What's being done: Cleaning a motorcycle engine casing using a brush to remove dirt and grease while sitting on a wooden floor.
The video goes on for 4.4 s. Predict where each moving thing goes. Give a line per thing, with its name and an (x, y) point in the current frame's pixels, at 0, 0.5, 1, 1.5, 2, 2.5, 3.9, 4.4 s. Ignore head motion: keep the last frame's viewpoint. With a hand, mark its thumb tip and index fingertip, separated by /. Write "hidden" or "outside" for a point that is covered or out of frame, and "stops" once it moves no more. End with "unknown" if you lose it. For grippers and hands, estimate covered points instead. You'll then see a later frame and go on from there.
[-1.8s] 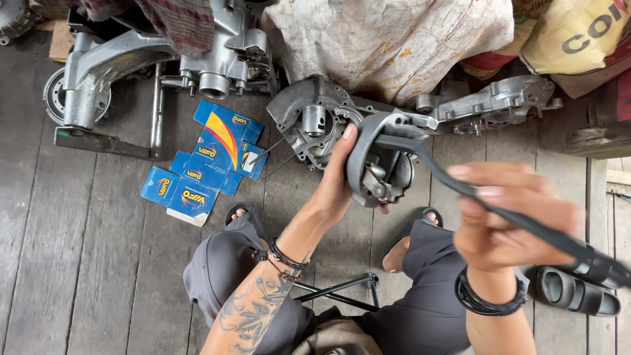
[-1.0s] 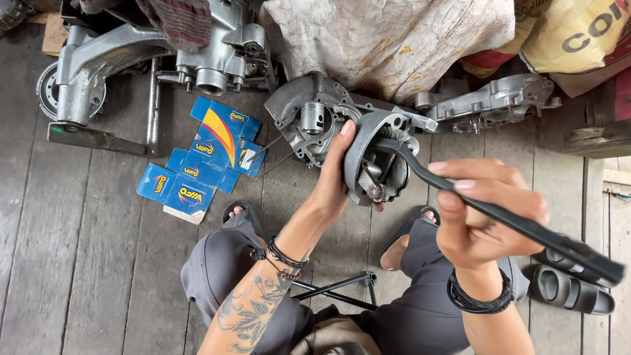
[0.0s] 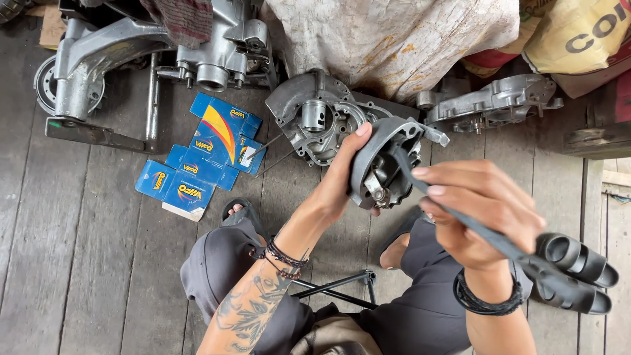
small grey metal engine cover: (386, 162) (378, 158) (364, 170) (368, 173) (377, 180) (379, 177) (384, 176) (385, 164)
black long-handled wire brush: (478, 229) (540, 209) (494, 275) (478, 276) (464, 276) (520, 254) (511, 242) (500, 228)
left hand: (362, 125)/(398, 144) (351, 124)/(387, 135) (326, 148)/(368, 147) (328, 153)/(364, 139) (341, 162)/(370, 151) (347, 162)/(375, 142) (355, 162)/(393, 157) (351, 152)/(375, 134)
right hand: (421, 195)/(434, 194) (566, 215)/(563, 189) (471, 261)/(495, 254) (483, 305)/(529, 288) (423, 284)/(465, 256) (499, 219)/(481, 208) (462, 197)/(450, 198) (454, 190)/(446, 185)

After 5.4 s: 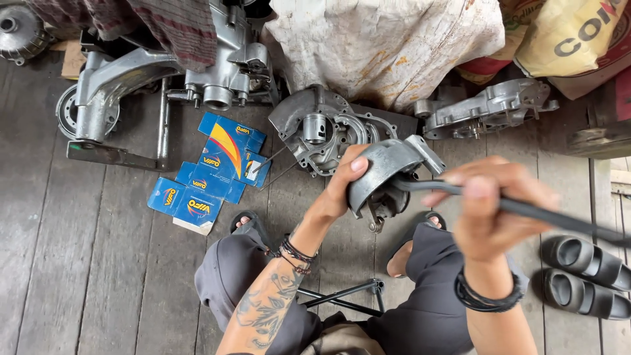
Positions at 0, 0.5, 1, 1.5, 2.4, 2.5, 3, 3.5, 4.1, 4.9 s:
small grey metal engine cover: (386, 177) (382, 177) (370, 177) (382, 181) (375, 167) (376, 168) (377, 166) (373, 168) (349, 171) (365, 175)
black long-handled wire brush: (508, 205) (511, 201) (519, 186) (480, 243) (484, 226) (475, 223) (476, 218) (490, 212) (530, 200) (436, 250)
left hand: (360, 163)/(390, 156) (356, 169)/(388, 151) (334, 156)/(368, 145) (352, 169)/(379, 149) (345, 163)/(382, 143) (346, 163)/(384, 150) (348, 163)/(383, 149) (345, 170)/(386, 147) (309, 149)/(349, 135) (326, 165)/(361, 142)
right hand: (476, 179)/(458, 179) (503, 176)/(477, 184) (564, 165)/(524, 183) (442, 199)/(424, 202) (451, 187)/(428, 191) (440, 185)/(420, 192) (437, 180)/(422, 188) (447, 184)/(427, 189) (613, 197)/(552, 196) (392, 245)/(363, 205)

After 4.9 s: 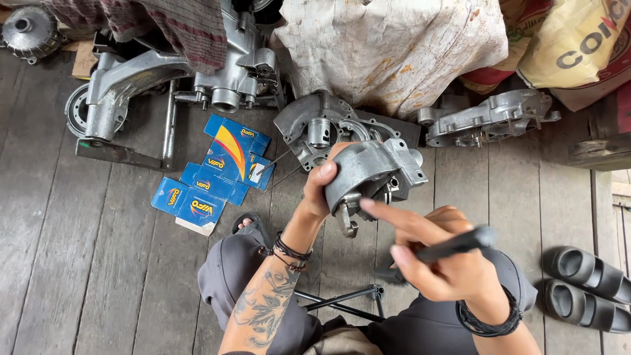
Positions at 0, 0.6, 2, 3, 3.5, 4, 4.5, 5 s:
small grey metal engine cover: (369, 179) (374, 178) (351, 151) (340, 144) (340, 149) (348, 155) (373, 156) (368, 152)
black long-handled wire brush: (439, 251) (401, 235) (446, 228) (534, 195) (517, 200) (428, 238) (479, 222) (489, 222)
left hand: (331, 169)/(365, 147) (344, 181)/(373, 170) (319, 148)/(342, 131) (312, 138)/(338, 114) (300, 136)/(339, 123) (313, 139)/(352, 131) (340, 137)/(377, 137) (337, 124)/(370, 129)
right hand: (396, 246)/(368, 207) (376, 238)/(369, 207) (417, 209)/(425, 201) (508, 163)/(516, 168) (514, 197)/(501, 184) (388, 210)/(397, 203) (437, 197)/(452, 189) (465, 203)/(474, 194)

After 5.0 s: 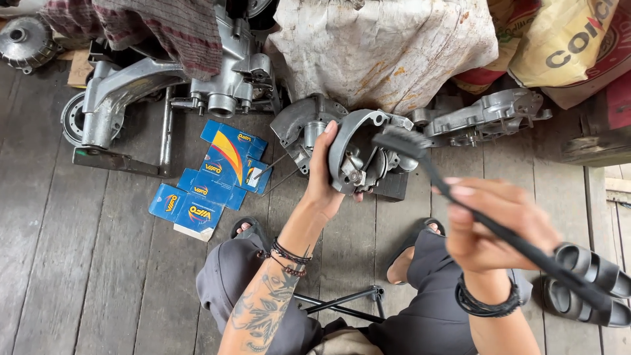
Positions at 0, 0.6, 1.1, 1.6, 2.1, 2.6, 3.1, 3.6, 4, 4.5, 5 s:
small grey metal engine cover: (363, 153) (369, 156) (373, 162) (372, 162) (367, 161) (367, 161) (371, 165) (364, 159) (369, 166) (375, 168) (367, 164)
black long-handled wire brush: (483, 219) (462, 211) (440, 226) (461, 211) (439, 233) (452, 226) (464, 224) (472, 226) (444, 233) (455, 234) (455, 231)
left hand: (331, 125)/(364, 130) (339, 132)/(370, 141) (346, 136)/(377, 151) (344, 137)/(373, 156) (337, 130)/(370, 163) (341, 136)/(367, 165) (345, 137)/(368, 162) (330, 140)/(369, 148) (338, 145)/(369, 158) (343, 146)/(376, 159) (334, 141)/(368, 157)
right hand: (458, 201)/(467, 192) (417, 185)/(425, 181) (403, 190)/(408, 188) (417, 178)/(422, 180) (409, 207)/(413, 204) (412, 199)/(420, 194) (419, 196)/(422, 190) (446, 195)/(452, 194) (414, 198)/(419, 201) (423, 205)/(430, 201) (425, 204)/(432, 201)

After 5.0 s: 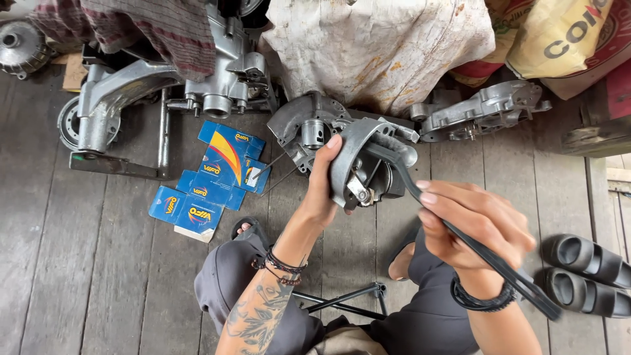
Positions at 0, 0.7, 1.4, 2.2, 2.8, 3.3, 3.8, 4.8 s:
small grey metal engine cover: (366, 162) (364, 164) (373, 172) (377, 186) (370, 176) (372, 169) (371, 169) (368, 162)
black long-handled wire brush: (456, 229) (513, 211) (490, 228) (492, 233) (495, 222) (490, 210) (476, 193) (475, 193)
left hand: (332, 138)/(367, 154) (331, 140)/(371, 149) (346, 144)/(381, 159) (361, 152)/(386, 184) (345, 143)/(379, 169) (340, 141)/(368, 167) (342, 143)/(366, 176) (338, 146)/(354, 174)
right hand: (425, 201)/(432, 198) (524, 212)/(531, 201) (443, 199)/(455, 195) (423, 216)/(445, 201) (438, 205)/(462, 206) (437, 196)/(464, 194) (434, 185)/(463, 182) (442, 186)/(471, 183)

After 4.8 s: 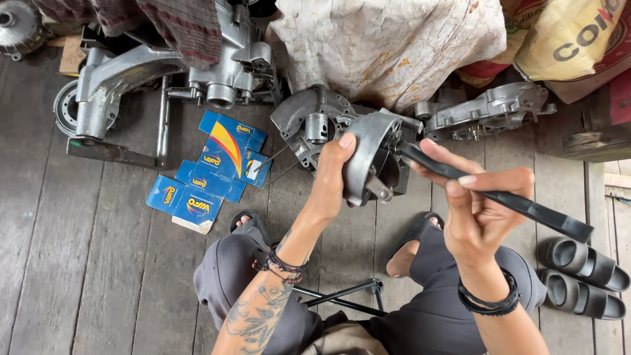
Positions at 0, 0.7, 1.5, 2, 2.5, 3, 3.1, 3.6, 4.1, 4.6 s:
small grey metal engine cover: (376, 157) (378, 157) (381, 159) (381, 164) (380, 159) (380, 170) (379, 161) (364, 153) (373, 158) (379, 167)
black long-handled wire brush: (488, 192) (498, 192) (486, 187) (487, 198) (486, 189) (489, 182) (492, 179) (474, 185) (490, 176) (510, 179)
left hand: (346, 139)/(360, 168) (346, 140)/(355, 168) (356, 141)/(363, 172) (369, 157)/(382, 150) (370, 155)/(370, 152) (376, 169)/(373, 151) (374, 164)/(368, 143) (354, 153)/(358, 127) (367, 156)/(367, 146) (377, 166)/(373, 154)
right hand: (454, 184)/(483, 182) (464, 186)/(490, 182) (449, 187)/(475, 179) (442, 190)/(475, 186) (461, 172)/(489, 182) (460, 168)/(479, 177) (474, 165)/(494, 168) (453, 172)/(474, 179) (482, 159)/(500, 169) (486, 158)/(506, 178)

